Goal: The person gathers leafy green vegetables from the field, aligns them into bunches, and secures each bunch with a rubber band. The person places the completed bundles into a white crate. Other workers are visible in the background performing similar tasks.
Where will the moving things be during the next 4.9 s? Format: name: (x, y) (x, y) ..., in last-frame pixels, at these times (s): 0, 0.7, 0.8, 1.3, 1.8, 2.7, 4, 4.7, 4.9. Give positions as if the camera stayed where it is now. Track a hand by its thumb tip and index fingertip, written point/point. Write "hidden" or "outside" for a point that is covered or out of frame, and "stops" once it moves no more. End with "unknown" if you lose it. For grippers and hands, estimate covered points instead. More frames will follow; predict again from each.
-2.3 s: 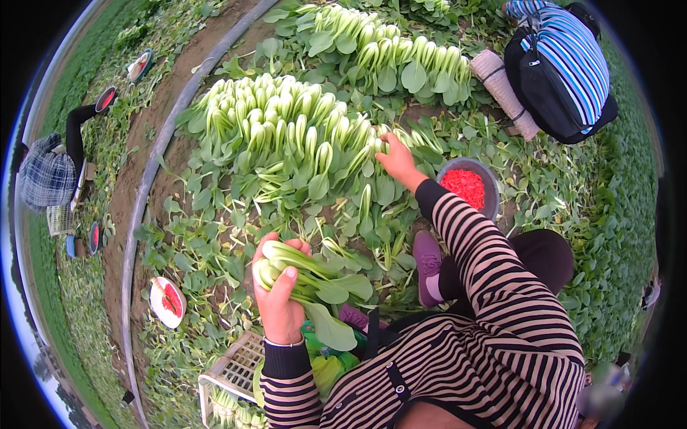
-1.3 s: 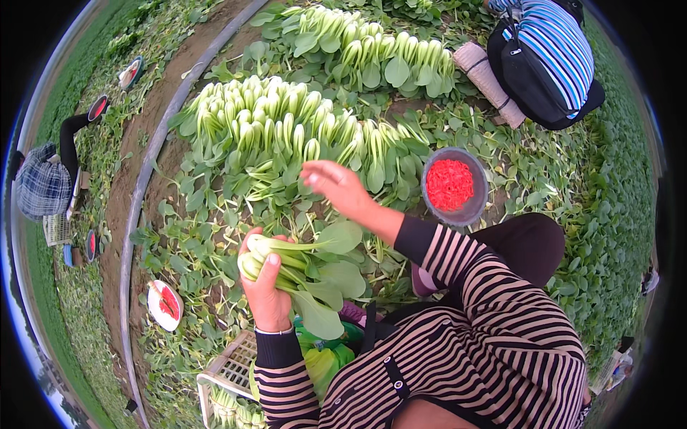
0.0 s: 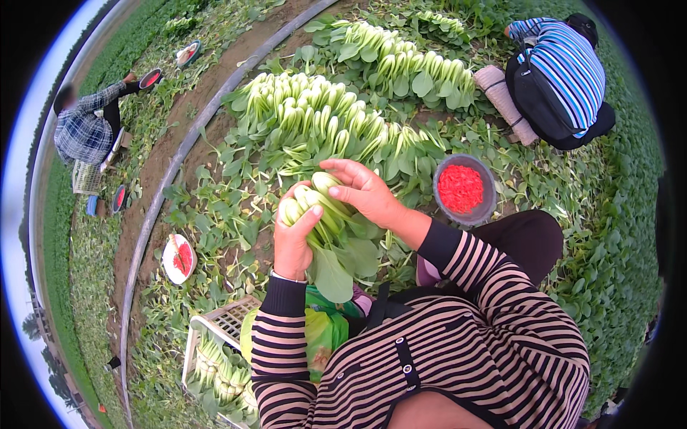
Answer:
bunch of bok choy: (324, 225) (316, 242) (315, 242) (249, 235) (257, 233) (263, 232) (273, 222) stops
small handful of bok choy: hidden hidden hidden (377, 190) (390, 189) (381, 192) (376, 200) (416, 175) (414, 174)
left hand: (319, 209)/(305, 183) (312, 221)/(297, 193) (309, 222)/(294, 196) (204, 228)/(208, 208) (213, 226)/(214, 207) (214, 224)/(221, 206) (226, 210)/(226, 193) (226, 210)/(230, 193) unknown
right hand: (331, 189)/(319, 165) (319, 219)/(311, 192) (318, 220)/(308, 193) (378, 174)/(384, 176) (384, 171)/(384, 172) (381, 170)/(379, 169) (365, 199)/(363, 185) (407, 155)/(407, 150) (400, 162)/(401, 158)

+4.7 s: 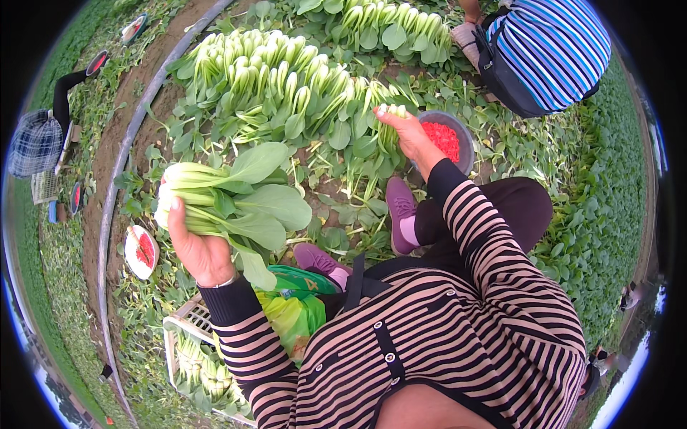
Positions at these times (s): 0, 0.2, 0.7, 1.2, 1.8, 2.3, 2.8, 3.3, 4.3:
bunch of bok choy: (231, 202) (233, 202) (239, 204) (309, 209) (334, 221) (328, 223) (308, 199) (316, 196) (275, 190)
small handful of bok choy: (389, 134) (386, 133) (384, 152) (345, 137) (360, 144) (341, 152) (309, 170) (312, 156) hidden
right hand: (379, 112)/(379, 107) (370, 119)/(371, 115) (371, 152)/(370, 149) (336, 142)/(337, 133) (335, 153)/(323, 135) (324, 158)/(312, 146) (303, 182)/(301, 160) (302, 162)/(301, 142) (279, 188)/(269, 143)

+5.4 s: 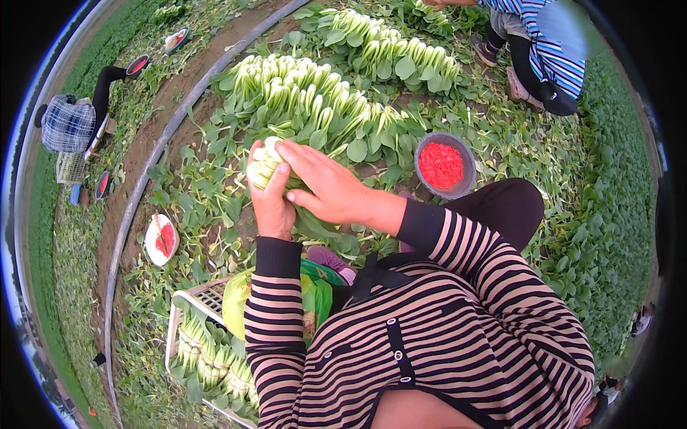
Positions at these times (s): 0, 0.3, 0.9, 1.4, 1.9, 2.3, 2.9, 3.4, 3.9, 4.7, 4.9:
bunch of bok choy: (288, 188) (247, 183) (239, 197) (247, 202) (249, 192) (251, 185) (252, 195) (255, 192) (256, 190) (254, 212) (262, 192)
small handful of bok choy: hidden hidden hidden (326, 132) (358, 147) (366, 157) (387, 131) (423, 122) (419, 131) (416, 127) (406, 109)
left hand: (282, 164)/(261, 143) (199, 174)/(199, 150) (182, 192)/(193, 172) (184, 196)/(200, 177) (190, 181)/(205, 163) (194, 174)/(210, 156) (192, 180)/(207, 166) (190, 188)/(208, 163) (198, 176)/(213, 160) (191, 193)/(201, 179) (203, 186)/(216, 165)
right hand: (291, 191)/(282, 145) (353, 114)/(346, 106) (355, 135)/(353, 133) (324, 120)/(336, 119) (368, 126)/(360, 130) (358, 134)/(356, 134) (383, 119)/(395, 117) (421, 102)/(422, 106) (418, 108)/(416, 111) (412, 115)/(416, 108) (403, 98)/(403, 94)

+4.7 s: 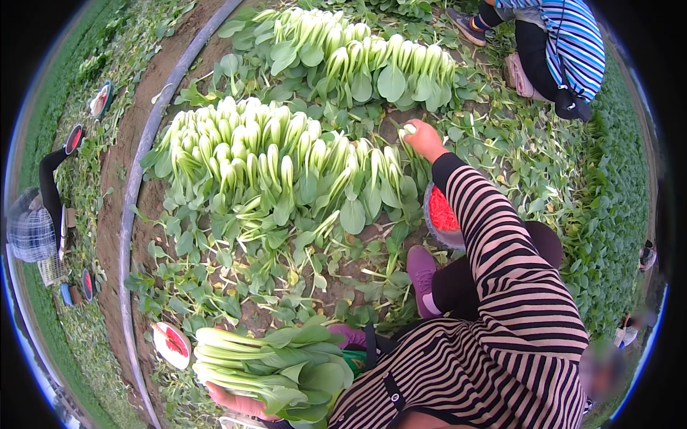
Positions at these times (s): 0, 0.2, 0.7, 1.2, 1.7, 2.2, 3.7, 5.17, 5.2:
bunch of bok choy: (268, 367) (274, 371) (369, 361) (375, 375) (383, 393) (374, 385) (345, 400) (234, 379) (233, 377)
small handful of bok choy: (411, 150) (400, 139) (389, 279) (378, 349) (402, 358) (407, 322) hidden hidden hidden
left hand: (198, 382)/(194, 345) (214, 399)/(207, 355) (339, 375)/(315, 325) (348, 391)/(325, 352) (342, 417)/(329, 369) (358, 400)/(319, 363) (341, 417)/(274, 372) (188, 395)/(157, 344) (184, 389)/(155, 339)
right hand: (404, 136)/(407, 124) (394, 126)/(392, 117) (368, 280)/(350, 260) (350, 369)/(328, 346) (378, 377)/(332, 354) (377, 338)/(355, 311) (341, 422)/(307, 387) (357, 187)/(353, 179) (368, 177)/(366, 170)

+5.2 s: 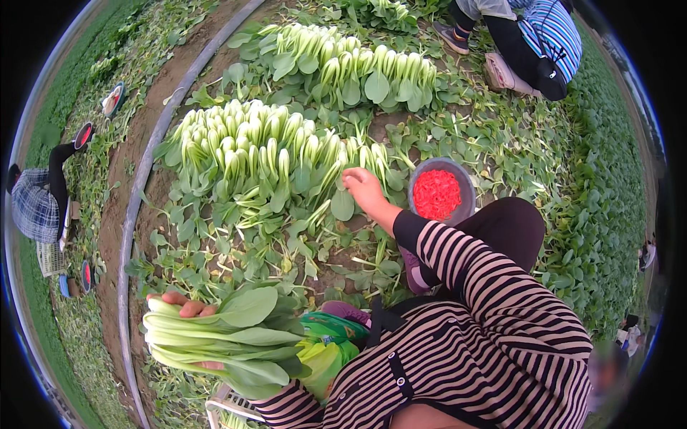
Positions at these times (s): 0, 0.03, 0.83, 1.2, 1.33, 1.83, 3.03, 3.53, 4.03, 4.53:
bunch of bok choy: (220, 338) (220, 335) (217, 331) (218, 333) (216, 335) (218, 335) (221, 341) (233, 333) (314, 332) (341, 355)
small handful of bok choy: hidden hidden (390, 147) (396, 146) (378, 156) (346, 160) (296, 173) (308, 172) (347, 259) (338, 305)
left hand: (173, 350)/(152, 295) (170, 343)/(151, 291) (165, 335)/(144, 289) (184, 355)/(149, 290) (183, 359)/(146, 290) (168, 343)/(147, 290) (175, 362)/(150, 296) (190, 354)/(162, 289) (279, 351)/(250, 275) (320, 376)/(275, 314)
right hand: (344, 179)/(340, 173) (355, 173)/(353, 167) (381, 130)/(380, 128) (383, 126)/(385, 125) (360, 139)/(364, 138) (333, 148)/(338, 142) (282, 162)/(288, 159) (297, 160)/(299, 151) (318, 265)/(297, 240) (319, 331)/(310, 306)

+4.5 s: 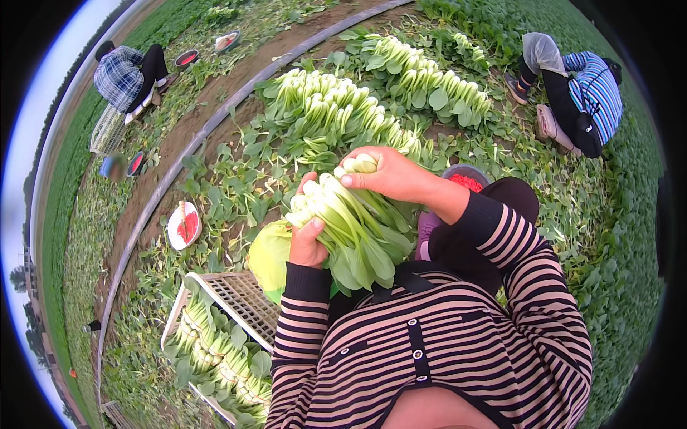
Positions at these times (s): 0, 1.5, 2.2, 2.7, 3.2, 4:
bunch of bok choy: (346, 225) (329, 215) (253, 283) (259, 266) (261, 282) (259, 272)
single bok choy: hidden hidden hidden hidden (365, 125) (346, 135)
left hand: (323, 219)/(312, 175) (349, 231)/(292, 166) (264, 289)/(220, 257) (276, 274)/(231, 248) (278, 291)/(235, 266) (278, 279)/(232, 256)
right hand: (342, 181)/(342, 173) (342, 215)/(331, 164) (262, 289)/(248, 241) (316, 193)/(315, 186) (366, 115)/(369, 113) (357, 122)/(356, 116)

